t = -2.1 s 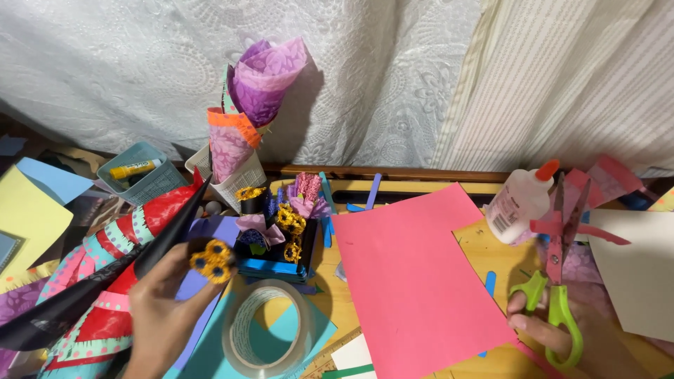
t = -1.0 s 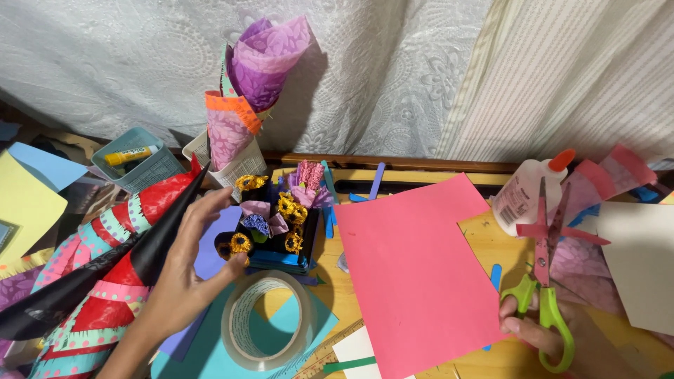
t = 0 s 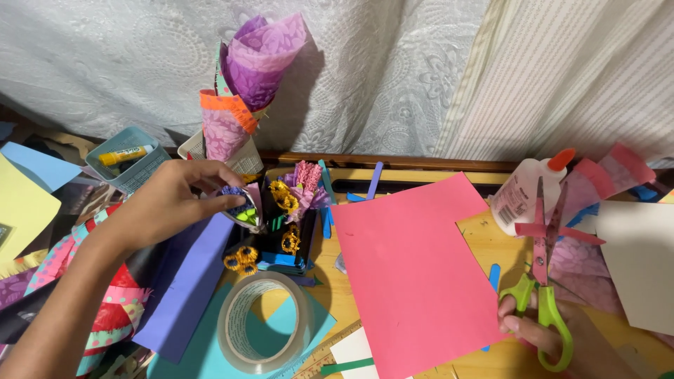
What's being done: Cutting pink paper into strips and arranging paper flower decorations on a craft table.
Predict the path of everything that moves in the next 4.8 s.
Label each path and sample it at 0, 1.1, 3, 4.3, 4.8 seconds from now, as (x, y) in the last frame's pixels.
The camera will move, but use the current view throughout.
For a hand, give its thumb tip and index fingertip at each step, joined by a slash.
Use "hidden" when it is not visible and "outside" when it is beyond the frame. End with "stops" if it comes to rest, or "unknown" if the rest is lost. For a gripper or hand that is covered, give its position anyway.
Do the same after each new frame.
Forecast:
green-handled scissors: (540, 273) (542, 273) (528, 297) (479, 351) (479, 361)
long pink paper strip: (560, 232) (561, 232) (543, 252) (522, 331) (506, 319)
left hand: (243, 201)/(243, 197) (253, 190)/(262, 183) unknown
right hand: (512, 321)/(515, 328) (511, 320)/(512, 330) (500, 349)/(498, 341) (447, 368)/(450, 378) unknown

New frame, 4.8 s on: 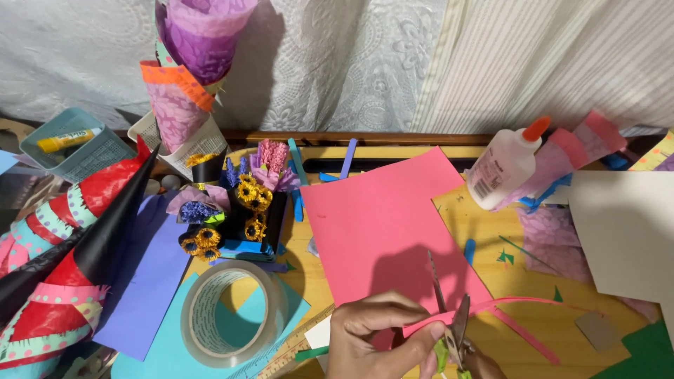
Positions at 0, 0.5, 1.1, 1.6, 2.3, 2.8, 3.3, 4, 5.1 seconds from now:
long pink paper strip: (479, 306) (481, 299) (482, 296) (481, 292) (481, 288) (481, 291) (485, 290) (482, 283) (478, 281)
left hand: (449, 324)/(447, 347) (449, 323)/(449, 335) (448, 323)/(447, 340) (439, 314)/(442, 330) (439, 316)/(443, 346) (439, 313)/(431, 336) (441, 311)/(442, 351) (441, 315)/(445, 350) (437, 312)/(443, 344)

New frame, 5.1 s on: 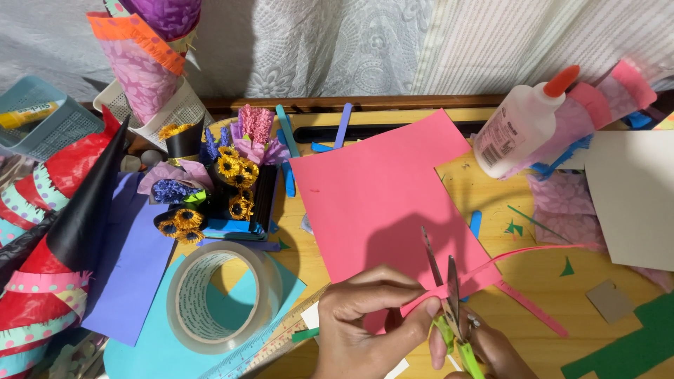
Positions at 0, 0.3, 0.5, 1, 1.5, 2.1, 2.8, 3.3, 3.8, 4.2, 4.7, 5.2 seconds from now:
left hand: (441, 299)/(447, 335) (444, 300)/(447, 337) (438, 299)/(438, 311) (437, 293)/(435, 315) (433, 296)/(428, 304) (432, 293)/(432, 306) (430, 295)/(430, 307) stops
right hand: (440, 371)/(441, 360) (443, 371)/(444, 361) (440, 371)/(444, 360) (449, 348)/(450, 352) (442, 367)/(432, 335) (443, 314)/(443, 361) (445, 373)/(440, 359) (447, 355)/(439, 356) (449, 371)/(432, 327) (437, 362)/(438, 356) (448, 309)/(443, 359) (449, 343)/(441, 355)

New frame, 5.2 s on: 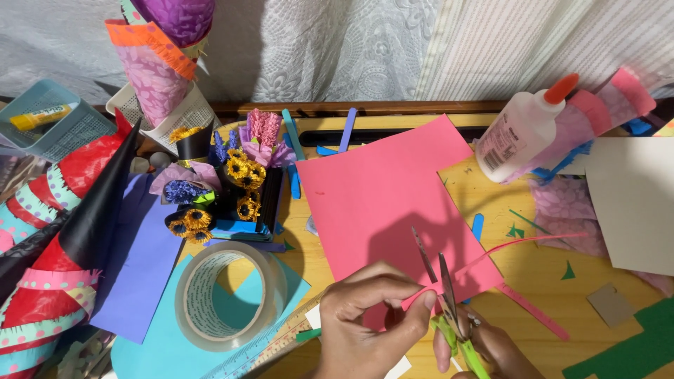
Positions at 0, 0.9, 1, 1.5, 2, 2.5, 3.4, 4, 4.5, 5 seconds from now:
right hand: (450, 345)/(442, 356) (454, 308)/(445, 360) (456, 306)/(448, 360) (441, 361)/(448, 363) (453, 313)/(447, 364) (445, 331)/(440, 346) (453, 311)/(446, 363) (446, 316)/(447, 362) (452, 313)/(447, 362) (440, 341)/(442, 356)

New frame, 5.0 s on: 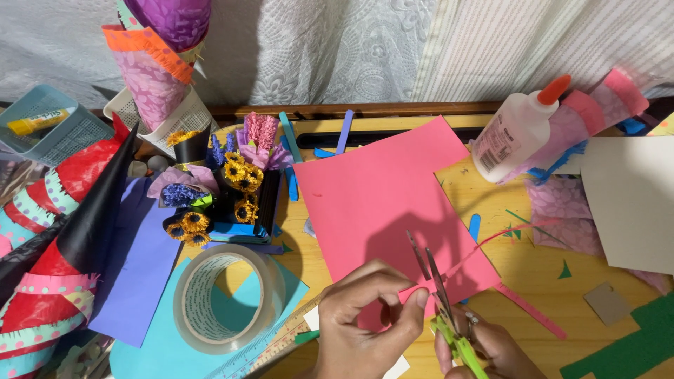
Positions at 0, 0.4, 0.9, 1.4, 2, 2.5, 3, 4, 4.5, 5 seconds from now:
right hand: (439, 341)/(441, 356) (447, 328)/(446, 365) (452, 314)/(445, 362) (445, 367)/(446, 362) (450, 312)/(446, 363) (452, 311)/(450, 357) (451, 313)/(453, 353) (447, 310)/(449, 361) stops

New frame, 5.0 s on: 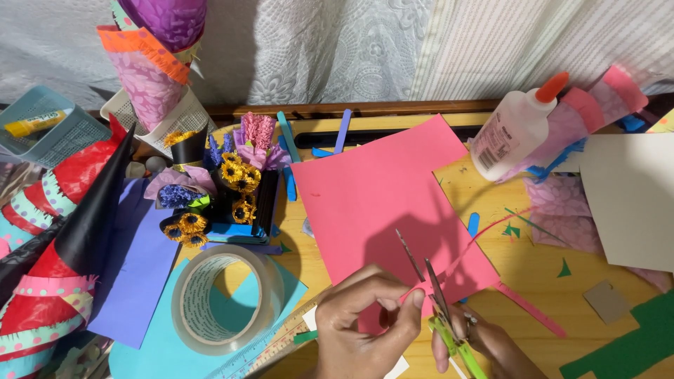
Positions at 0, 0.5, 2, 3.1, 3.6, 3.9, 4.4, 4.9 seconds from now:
right hand: (447, 307)/(447, 358) (440, 358)/(442, 357) (448, 328)/(448, 358) (452, 316)/(432, 344) (447, 309)/(445, 363) (447, 344)/(438, 353) (450, 317)/(454, 354) (453, 319)/(463, 343)

